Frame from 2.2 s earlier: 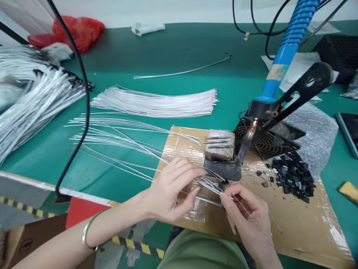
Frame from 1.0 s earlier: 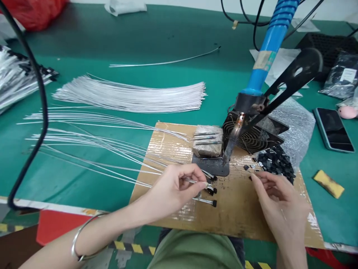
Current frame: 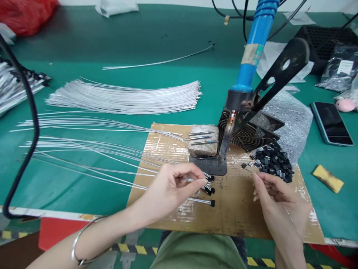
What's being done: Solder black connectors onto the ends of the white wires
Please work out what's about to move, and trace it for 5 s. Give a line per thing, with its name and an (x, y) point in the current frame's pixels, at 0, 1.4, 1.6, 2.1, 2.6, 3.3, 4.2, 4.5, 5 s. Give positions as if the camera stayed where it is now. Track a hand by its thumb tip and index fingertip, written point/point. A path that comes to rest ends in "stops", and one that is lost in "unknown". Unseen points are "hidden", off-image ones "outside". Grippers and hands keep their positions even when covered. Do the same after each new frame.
thin solder wire: (288, 214) (256, 201) (250, 201) (250, 204) (247, 201) (243, 198) (249, 197) stops
small bunch of white wires: (124, 152) (128, 150) (130, 150) (133, 151) (132, 149) (132, 148) (135, 144) stops
small black connector: (253, 175) (227, 178) (222, 177) (220, 177) (221, 174) (221, 166) (222, 161) stops
left hand: (206, 180)/(203, 188) (209, 173)/(206, 181) (212, 177)/(210, 183) (217, 177)/(213, 186) (214, 174)/(211, 180) (214, 168)/(212, 174) (212, 163)/(214, 167) stops
right hand: (254, 175)/(254, 175) (226, 175)/(223, 178) (223, 175)/(219, 178) (221, 175)/(217, 179) (238, 179)/(224, 165) (234, 181)/(233, 192) (232, 175)/(236, 187) (233, 176)/(237, 188) (234, 176)/(237, 190)

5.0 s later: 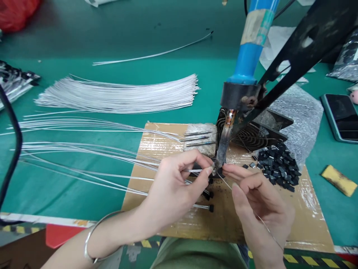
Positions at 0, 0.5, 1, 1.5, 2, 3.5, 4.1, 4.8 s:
thin solder wire: (253, 211) (252, 212) (251, 214) (251, 215) (251, 215) (246, 215) (242, 217) (241, 217)
right hand: (233, 183)/(237, 200) (233, 183)/(236, 200) (230, 184)/(234, 200) (230, 185)/(233, 200) (229, 186)/(233, 199) (226, 189)/(229, 200) (225, 187)/(226, 198) (225, 187)/(227, 197)

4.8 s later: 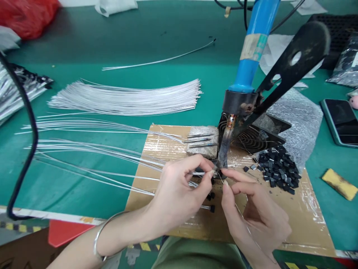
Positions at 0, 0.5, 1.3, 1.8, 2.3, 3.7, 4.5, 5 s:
thin solder wire: (241, 214) (241, 215) (241, 214) (250, 208) hidden hidden hidden (291, 213)
small bunch of white wires: (124, 153) (123, 153) (123, 153) (123, 154) (123, 156) (139, 162) stops
small bunch of white wires: hidden hidden hidden hidden hidden (110, 126) (105, 128) (103, 129)
small black connector: (220, 173) (220, 173) (220, 174) (214, 177) (211, 183) hidden hidden hidden
left hand: (208, 171)/(213, 177) (209, 171)/(214, 179) (209, 173)/(212, 179) (206, 174)/(206, 181) (203, 179)/(202, 186) (144, 138)/(156, 134) (146, 138)/(159, 131) (145, 138)/(157, 134)
right hand: (226, 186)/(228, 196) (225, 185)/(226, 193) (224, 185)/(226, 193) (260, 181)/(252, 186) (309, 194)/(270, 174) unknown

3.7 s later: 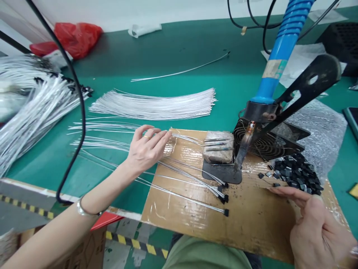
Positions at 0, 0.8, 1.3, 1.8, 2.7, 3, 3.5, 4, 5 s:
thin solder wire: hidden hidden (312, 225) (254, 225) (268, 214) (281, 216) hidden hidden (297, 233)
small bunch of white wires: (140, 129) (137, 130) (136, 131) (146, 160) (145, 166) (143, 165) (143, 164) (139, 165) (144, 163)
left hand: (165, 140)/(175, 136) (166, 140)/(179, 134) (166, 140)/(176, 137) (177, 187)/(190, 179) (216, 197)/(216, 205) (217, 194)/(216, 203) (218, 191)/(217, 199) (218, 195)/(222, 202) (221, 191)/(223, 198)

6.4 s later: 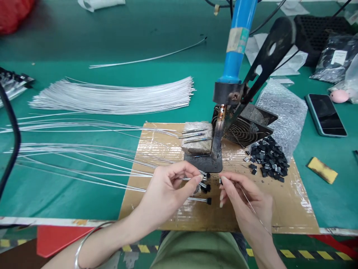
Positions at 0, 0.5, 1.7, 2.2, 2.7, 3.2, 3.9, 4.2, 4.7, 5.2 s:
thin solder wire: (252, 207) (242, 197) (229, 183) (241, 204) (245, 199) stops
small bunch of white wires: (111, 158) (113, 156) (118, 155) (119, 152) (119, 149) stops
small black connector: (220, 181) (213, 179) (214, 174) (214, 170) (215, 166) stops
left hand: (202, 177)/(201, 181) (205, 176)/(204, 180) (209, 173)/(207, 178) (209, 168)/(207, 173) (208, 164)/(205, 169) (207, 160)/(206, 165) stops
right hand: (223, 179)/(218, 178) (216, 177)/(211, 175) (235, 179)/(227, 165) (225, 182)/(224, 181) (226, 180)/(230, 190) (225, 174)/(229, 187) (227, 175)/(232, 189) (227, 175)/(232, 189) stops

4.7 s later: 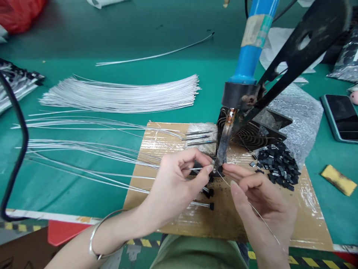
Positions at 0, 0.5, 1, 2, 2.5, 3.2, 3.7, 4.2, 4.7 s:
thin solder wire: (253, 208) (253, 210) (252, 210) (251, 210) (251, 210) (249, 213) (246, 217) stops
right hand: (232, 183)/(236, 198) (232, 183)/(235, 198) (232, 183)/(235, 198) (230, 183)/(232, 197) (230, 183)/(232, 196) (227, 186)/(230, 196) (224, 187)/(227, 193) stops

